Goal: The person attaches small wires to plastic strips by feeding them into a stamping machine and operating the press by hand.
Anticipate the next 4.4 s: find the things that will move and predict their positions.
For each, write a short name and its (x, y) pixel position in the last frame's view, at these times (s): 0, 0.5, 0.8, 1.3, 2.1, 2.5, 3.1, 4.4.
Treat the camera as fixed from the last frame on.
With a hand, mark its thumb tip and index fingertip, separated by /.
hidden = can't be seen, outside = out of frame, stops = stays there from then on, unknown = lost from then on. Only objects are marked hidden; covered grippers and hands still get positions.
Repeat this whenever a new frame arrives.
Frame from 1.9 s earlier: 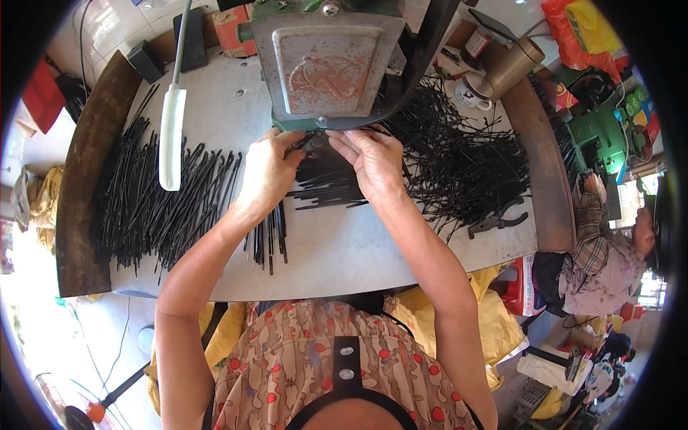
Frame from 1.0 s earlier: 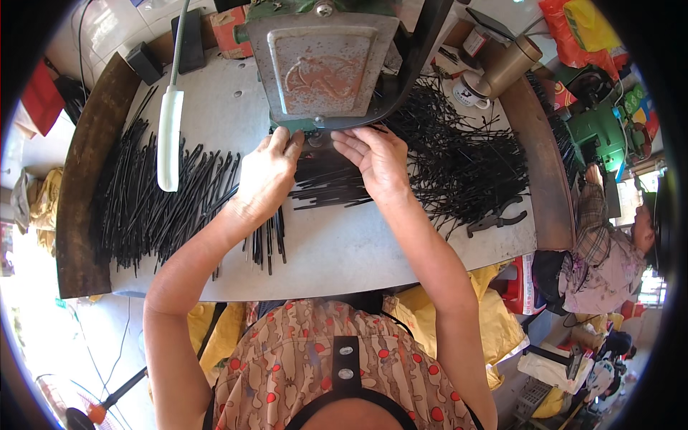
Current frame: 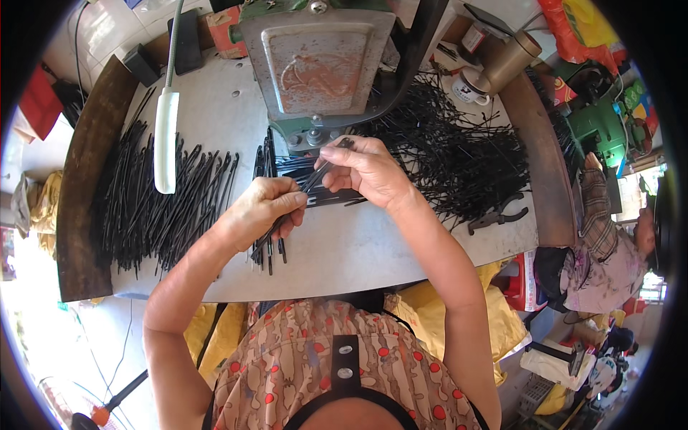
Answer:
folded black strip assembly: (304, 189) (320, 135) (309, 129) (305, 127) (308, 129) (304, 128) (293, 195) (297, 199)
long thin black wire: hidden hidden hidden hidden hidden hidden (412, 204) (373, 209)
left hand: (306, 194)/(300, 208) (310, 190)/(304, 156) (298, 138)/(304, 158) (291, 121)/(297, 133) (293, 125)/(300, 136) (278, 125)/(284, 129) (300, 150)/(301, 149) (307, 163)/(308, 139)
right hand: (328, 151)/(322, 155) (360, 128)/(352, 128) (364, 117)/(357, 118) (361, 116)/(353, 117) (364, 120)/(354, 122) (402, 138)/(397, 139) (409, 173)/(405, 165) (324, 139)/(319, 146)

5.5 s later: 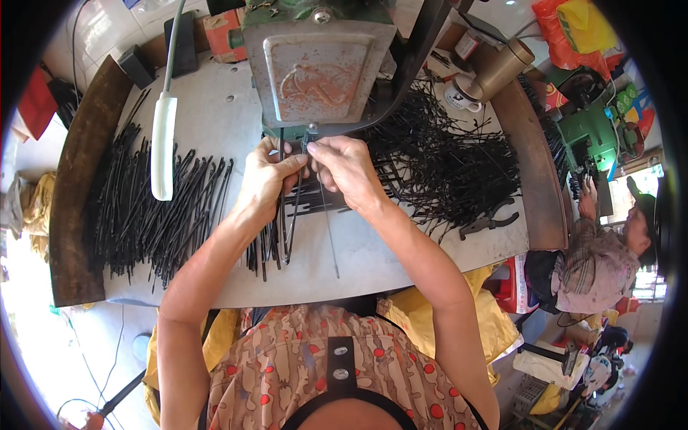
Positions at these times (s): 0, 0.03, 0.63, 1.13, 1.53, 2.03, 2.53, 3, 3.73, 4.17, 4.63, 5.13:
folded black strip assembly: (289, 199) (289, 199) (281, 199) (220, 209) stops
long thin black wire: (327, 215) (327, 217) (300, 219) hidden hidden hidden hidden hidden hidden hidden hidden hidden
small thin wire: hidden hidden hidden hidden hidden hidden hidden hidden hidden hidden (382, 185) (349, 162)
left hand: (306, 155)/(291, 151) (305, 156)/(290, 151) (297, 155)/(286, 151) (207, 204)/(188, 159) (251, 334)/(248, 329) (257, 347)/(254, 345) (242, 352)/(238, 348) (312, 317)/(317, 313) (380, 334)/(384, 322) (294, 265)/(295, 253) (304, 197)/(303, 192) (301, 204)/(311, 191)
right hand: (312, 145)/(311, 158) (312, 146)/(311, 159) (376, 303)/(378, 304) (369, 307)/(356, 284) (357, 303)/(339, 281) (281, 323)/(268, 289) (292, 312)/(305, 301) (386, 340)/(390, 331) (424, 329)/(419, 323) (401, 212)/(400, 206) (394, 190)/(395, 186) (353, 167)/(354, 170)

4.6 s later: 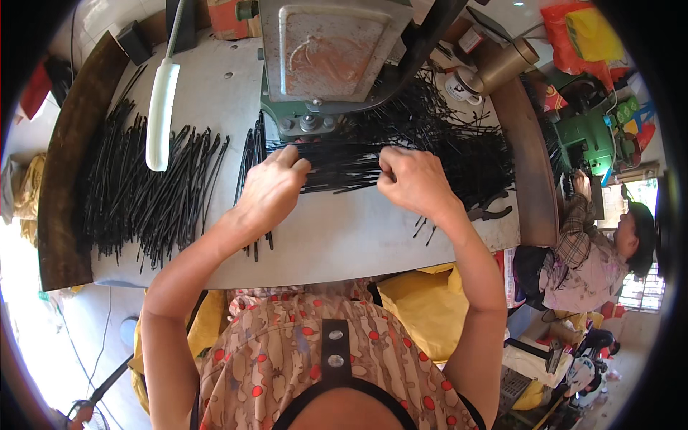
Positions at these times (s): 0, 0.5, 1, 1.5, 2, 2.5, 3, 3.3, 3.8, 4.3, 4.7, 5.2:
small thin wire: (381, 170) (348, 144) (351, 139) (345, 145) (329, 140) (321, 156) (322, 139) (320, 127) stops
short black strip: hidden hidden hidden (309, 160) (300, 159) (278, 187) (276, 147) (286, 130) (287, 132) (290, 130) stops
left hand: (301, 177)/(301, 172) (297, 184)/(308, 172) (303, 181)/(306, 170) (301, 168)/(302, 162) (302, 162)/(303, 157) (276, 171)/(282, 180) (269, 160)/(272, 150) (281, 138)/(283, 127) (285, 138)/(287, 129) stops
right hand: (392, 175)/(393, 171) (352, 149)/(353, 153) (354, 148)/(354, 150) (349, 154)/(348, 155) (333, 146)/(331, 150) (326, 169)/(325, 167) (325, 147)/(324, 147) (325, 134)/(322, 137) (323, 130)/(322, 130) stops

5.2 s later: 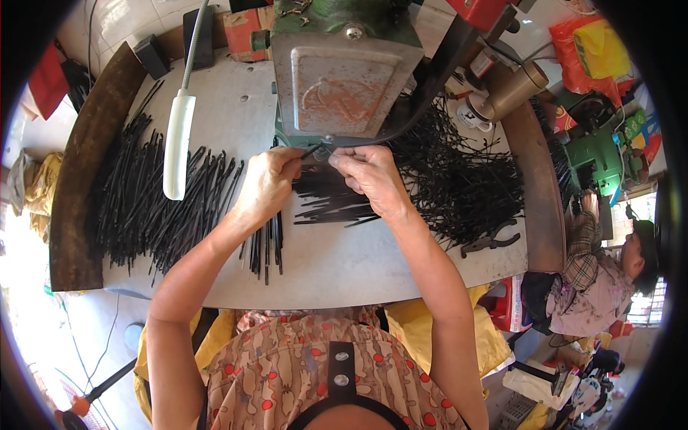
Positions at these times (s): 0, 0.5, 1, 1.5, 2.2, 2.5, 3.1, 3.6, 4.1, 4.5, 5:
short black strip: (303, 156) (306, 160) (340, 183) (387, 161) (362, 149) (359, 148) (360, 147) (359, 145) (360, 147) (361, 146) (292, 159)
pile of black strip assemblies: (159, 204) (159, 204) (131, 201) (127, 203) (136, 201) stops
left hand: (297, 160)/(301, 154) (301, 175)/(301, 161) (174, 194)/(151, 166) (212, 172)/(197, 161) (286, 168)/(287, 155) (294, 167)/(297, 150) (292, 171)/(295, 151) (293, 170)/(297, 151) (291, 170)/(297, 151) (281, 176)/(295, 151) (280, 173)/(283, 158)
right hand: (333, 157)/(333, 159) (330, 157)/(327, 163) (336, 161)/(333, 175) (385, 147)/(376, 154) (363, 148)/(360, 146) (360, 144)/(355, 141) (362, 143)/(356, 140) (358, 143)/(354, 140) (358, 143)/(353, 140) (357, 144)/(353, 140) (359, 161)/(360, 168)

